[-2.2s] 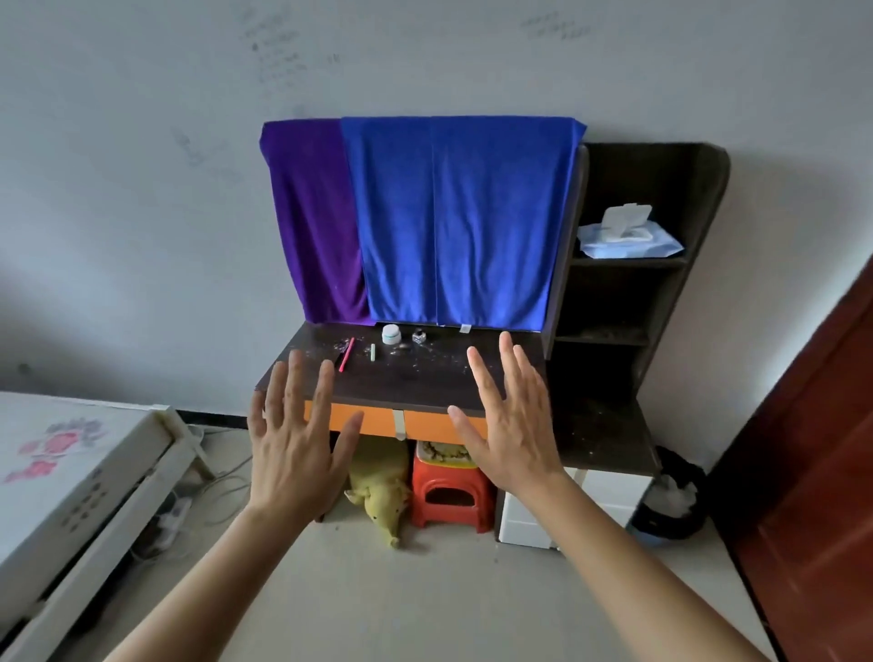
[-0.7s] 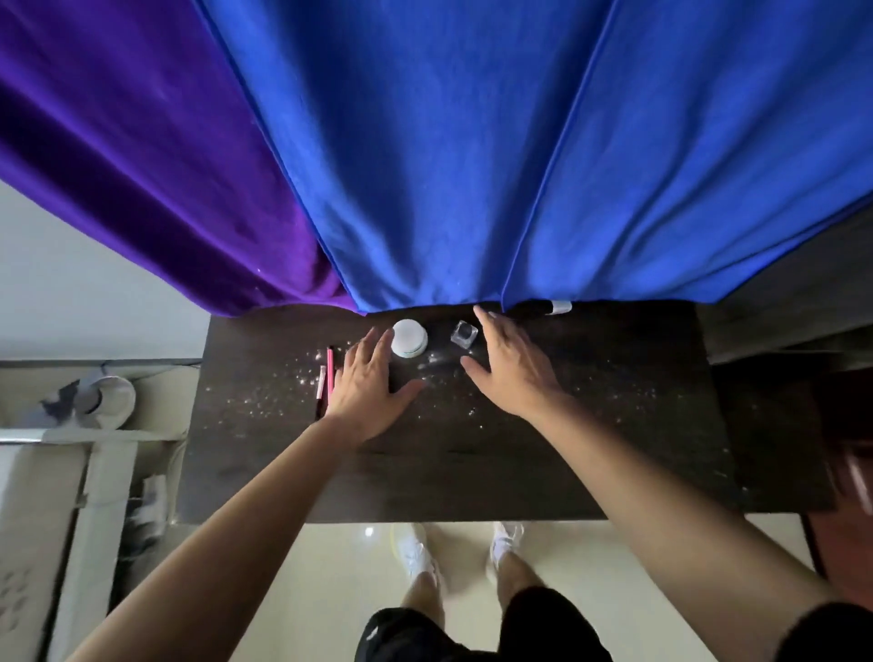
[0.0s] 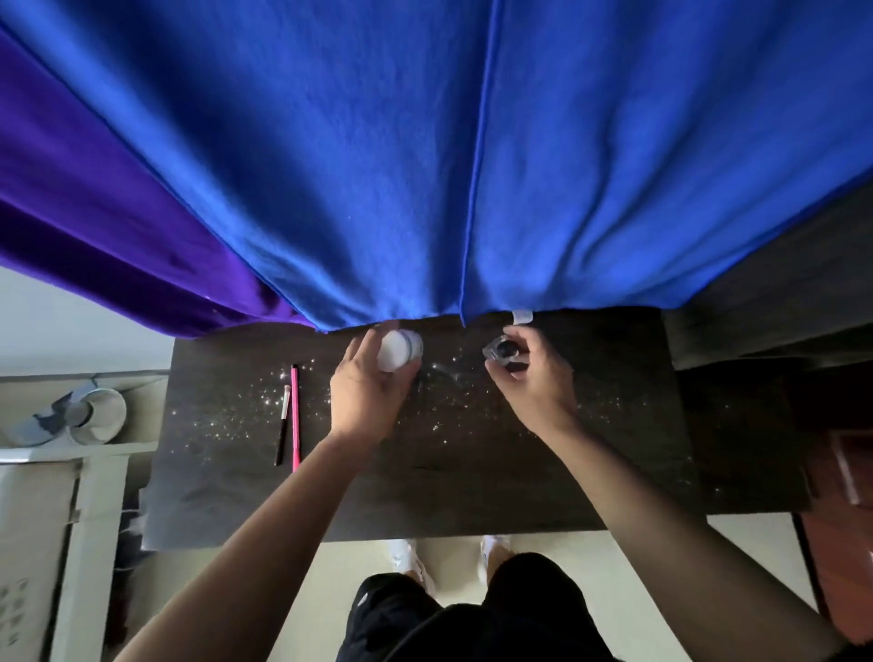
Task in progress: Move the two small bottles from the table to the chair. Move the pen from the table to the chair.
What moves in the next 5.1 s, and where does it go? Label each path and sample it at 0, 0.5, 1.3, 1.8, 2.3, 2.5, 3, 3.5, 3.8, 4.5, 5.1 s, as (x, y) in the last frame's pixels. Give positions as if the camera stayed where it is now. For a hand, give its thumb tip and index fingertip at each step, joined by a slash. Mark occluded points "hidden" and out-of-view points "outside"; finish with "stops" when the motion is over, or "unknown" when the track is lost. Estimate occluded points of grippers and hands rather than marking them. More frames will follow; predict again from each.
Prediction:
small white jar: (398, 351) (528, 364) hidden hidden hidden hidden hidden outside outside outside outside
small glass bottle with black cap: (503, 351) (694, 432) hidden hidden hidden hidden hidden outside outside outside hidden
left hand: (419, 358)/(398, 328) (557, 406)/(538, 308) unknown
right hand: (488, 363)/(502, 332) (655, 446)/(707, 421) unknown

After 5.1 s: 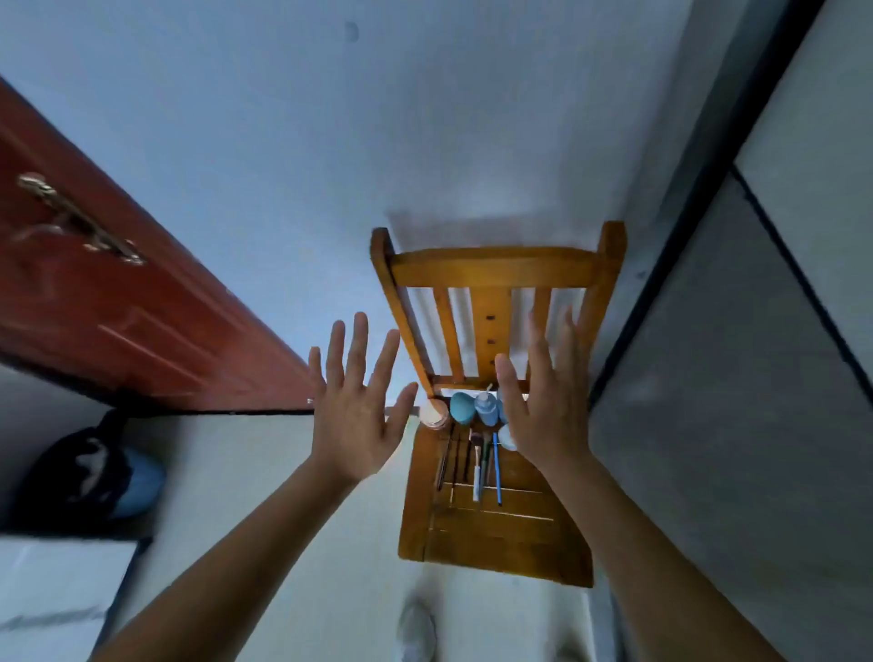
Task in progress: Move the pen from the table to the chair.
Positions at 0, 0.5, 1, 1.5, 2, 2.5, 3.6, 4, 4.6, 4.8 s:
right hand: (504, 354)/(533, 306) outside unknown

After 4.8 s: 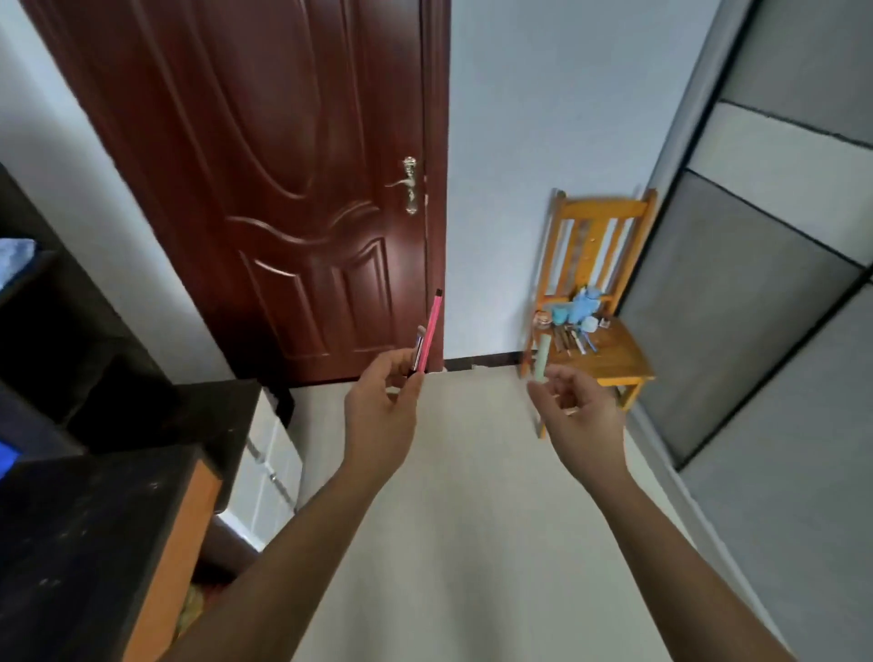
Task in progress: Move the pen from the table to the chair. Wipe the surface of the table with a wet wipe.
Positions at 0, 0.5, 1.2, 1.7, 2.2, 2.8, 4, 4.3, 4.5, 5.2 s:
pink pen and thin black brush: (428, 336) (707, 273) (687, 168) (679, 155) (622, 247) (601, 341) (690, 199) hidden hidden hidden
short pale green tube: (542, 358) (778, 318) (739, 193) (701, 180) (648, 253) (613, 339) hidden hidden hidden hidden
left hand: (419, 374)/(425, 358) (663, 312)/(682, 297) (667, 199)/(666, 193) (657, 187)/(659, 183) (620, 255)/(618, 255) (605, 341)/(600, 341) (561, 135)/(540, 107) (462, 178)/(427, 148) (378, 204)/(334, 177) (143, 239)/(84, 220)
right hand: (531, 385)/(541, 376) (766, 339)/(771, 336) (733, 206)/(738, 203) (700, 189)/(699, 188) (647, 257)/(647, 260) (613, 342)/(614, 345) (588, 110)/(584, 84) (480, 149)/(470, 112) (408, 177)/(392, 134) (176, 211)/(146, 180)

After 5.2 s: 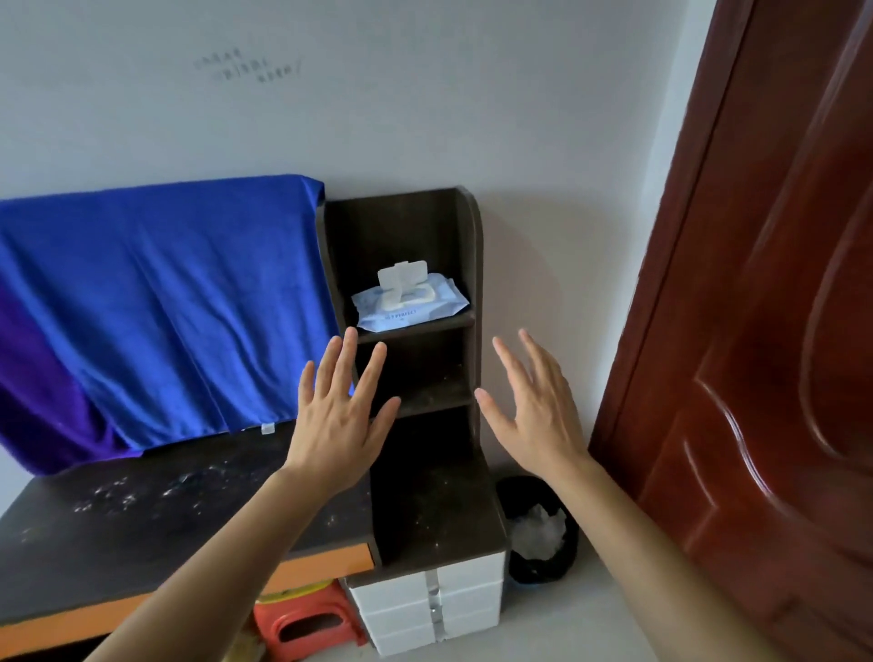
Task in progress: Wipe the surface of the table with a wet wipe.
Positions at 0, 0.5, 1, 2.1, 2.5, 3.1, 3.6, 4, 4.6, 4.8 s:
white wet wipe: hidden hidden hidden hidden hidden hidden (407, 280) (403, 273) (403, 232) (408, 220)
left hand: (392, 401)/(376, 349) (396, 327)/(388, 295) (407, 320)/(397, 292) (407, 322)/(385, 307) (411, 311)/(387, 304) stops
right hand: (481, 391)/(501, 337) (434, 312)/(437, 282) (423, 299)/(424, 290) (411, 298)/(412, 292) (408, 299)/(410, 295) (407, 293)/(411, 293) (420, 268)/(419, 274) (405, 259)/(404, 265) (411, 190)/(407, 196) (420, 171)/(417, 177)

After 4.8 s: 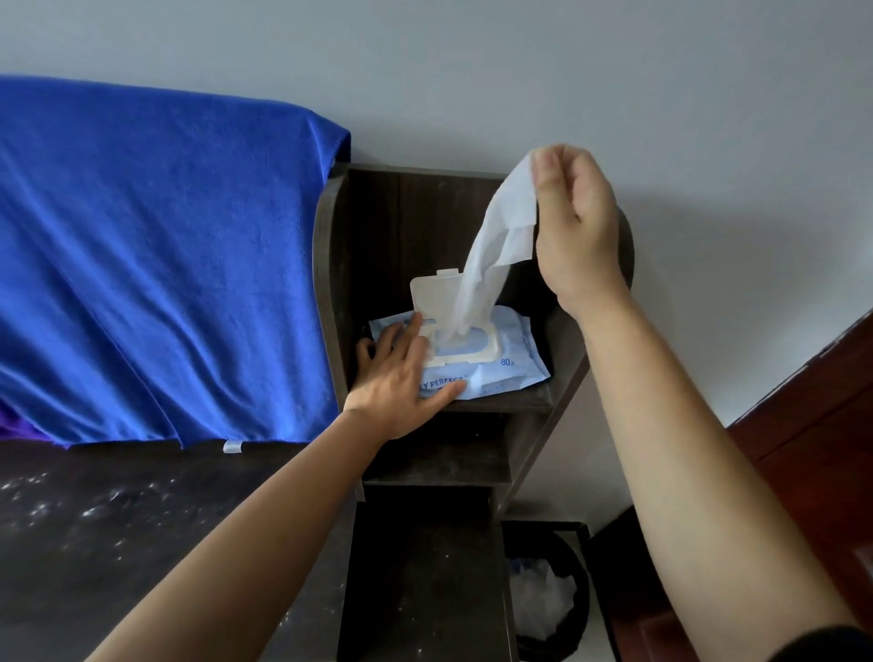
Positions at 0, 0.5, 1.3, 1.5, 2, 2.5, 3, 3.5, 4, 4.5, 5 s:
white wet wipe: (494, 246) (533, 326) (238, 541) (194, 552) (249, 581) (251, 545) (305, 549) (279, 581) (266, 553) (230, 559) (197, 533)
left hand: (460, 380)/(426, 347) (446, 408)/(421, 362) (163, 581)/(135, 541) (127, 587)/(109, 546) (174, 595)/(157, 564) (183, 589)/(143, 560) (179, 587)/(144, 557) (178, 586)/(145, 556) (175, 586)/(142, 557) (102, 577)/(65, 553) (101, 577)/(70, 551)
right hand: (544, 155)/(534, 165) (579, 217)/(574, 225) (237, 489)/(233, 491) (217, 496)/(210, 495) (260, 557)/(284, 530) (233, 557)/(267, 510) (282, 568)/(304, 519) (247, 613)/(274, 559) (236, 572)/(268, 525) (196, 583)/(235, 529) (171, 562)/(188, 517)

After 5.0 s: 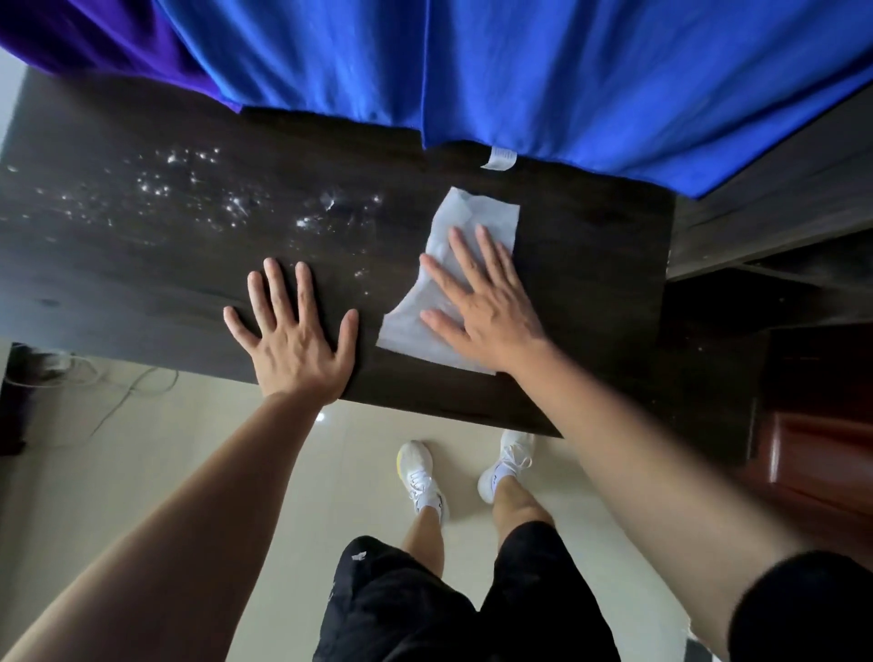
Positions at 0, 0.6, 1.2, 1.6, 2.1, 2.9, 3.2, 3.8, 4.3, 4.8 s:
white wet wipe: (452, 280) (478, 239) (431, 253) (262, 242) (273, 200) (119, 188) (190, 229) (188, 252) (34, 169) (58, 143)
left hand: (347, 311)/(294, 270) (347, 311)/(295, 270) (225, 304)/(159, 262) (184, 296)/(131, 259) (183, 295)/(130, 257) (52, 267)/outside (52, 266)/outside (44, 271)/outside stops
right hand: (429, 310)/(431, 254) (447, 254)/(469, 200) (399, 281)/(419, 214) (228, 286)/(241, 222) (237, 224)/(257, 161) (94, 235)/(96, 169) (178, 265)/(168, 202) (174, 280)/(168, 223) (17, 199)/(8, 147) (26, 153)/(38, 102)

